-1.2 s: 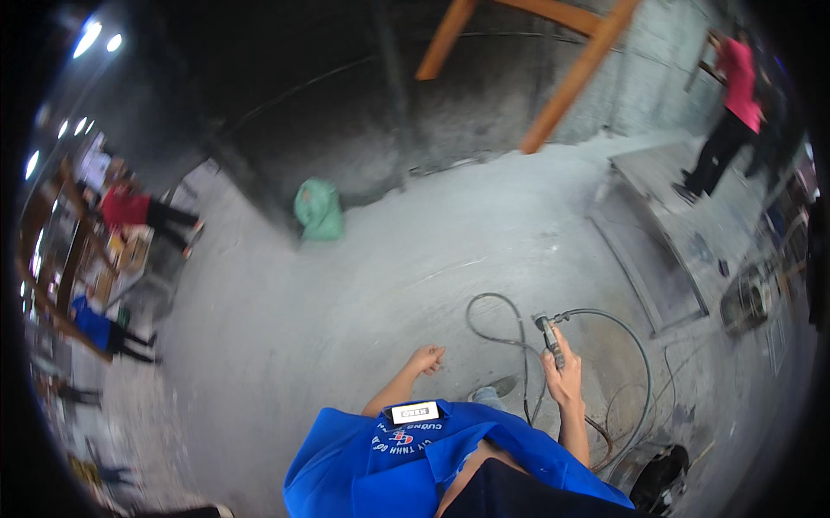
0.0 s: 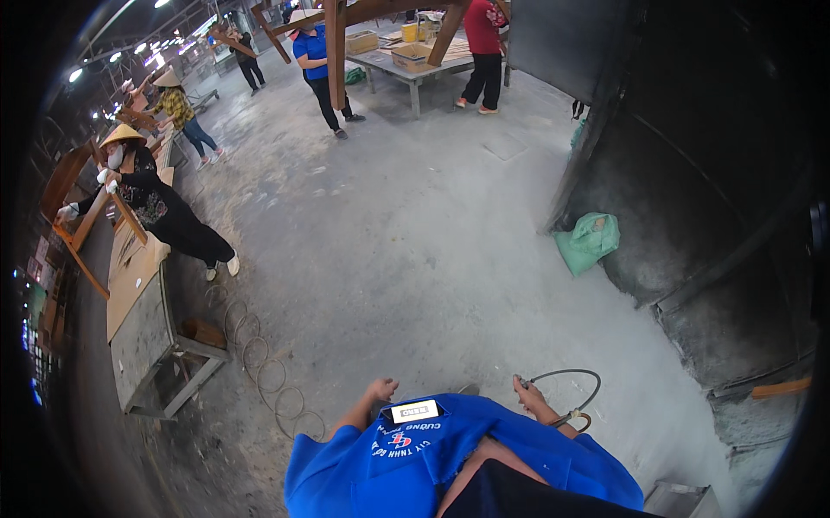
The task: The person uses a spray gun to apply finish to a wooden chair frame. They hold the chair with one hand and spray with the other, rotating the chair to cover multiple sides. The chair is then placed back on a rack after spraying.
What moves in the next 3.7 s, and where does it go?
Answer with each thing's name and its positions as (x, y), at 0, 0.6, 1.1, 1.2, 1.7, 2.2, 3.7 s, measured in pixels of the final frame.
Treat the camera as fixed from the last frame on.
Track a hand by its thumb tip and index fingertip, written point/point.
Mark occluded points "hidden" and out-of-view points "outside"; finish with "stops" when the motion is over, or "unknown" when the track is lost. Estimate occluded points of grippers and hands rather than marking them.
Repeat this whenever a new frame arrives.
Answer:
metal spray gun with hose: (523, 383) hidden hidden hidden (488, 355) hidden hidden
left hand: (397, 382)/(391, 382) (386, 341)/(383, 344) (390, 293)/(388, 298) (395, 293)/(393, 297) (384, 302)/(382, 306) (370, 310)/(368, 315) (374, 303)/(372, 307)
right hand: (515, 378)/(520, 393) (491, 383)/(497, 401) (472, 352)/(480, 372) (474, 351)/(482, 370) (479, 347)/(489, 362) unknown

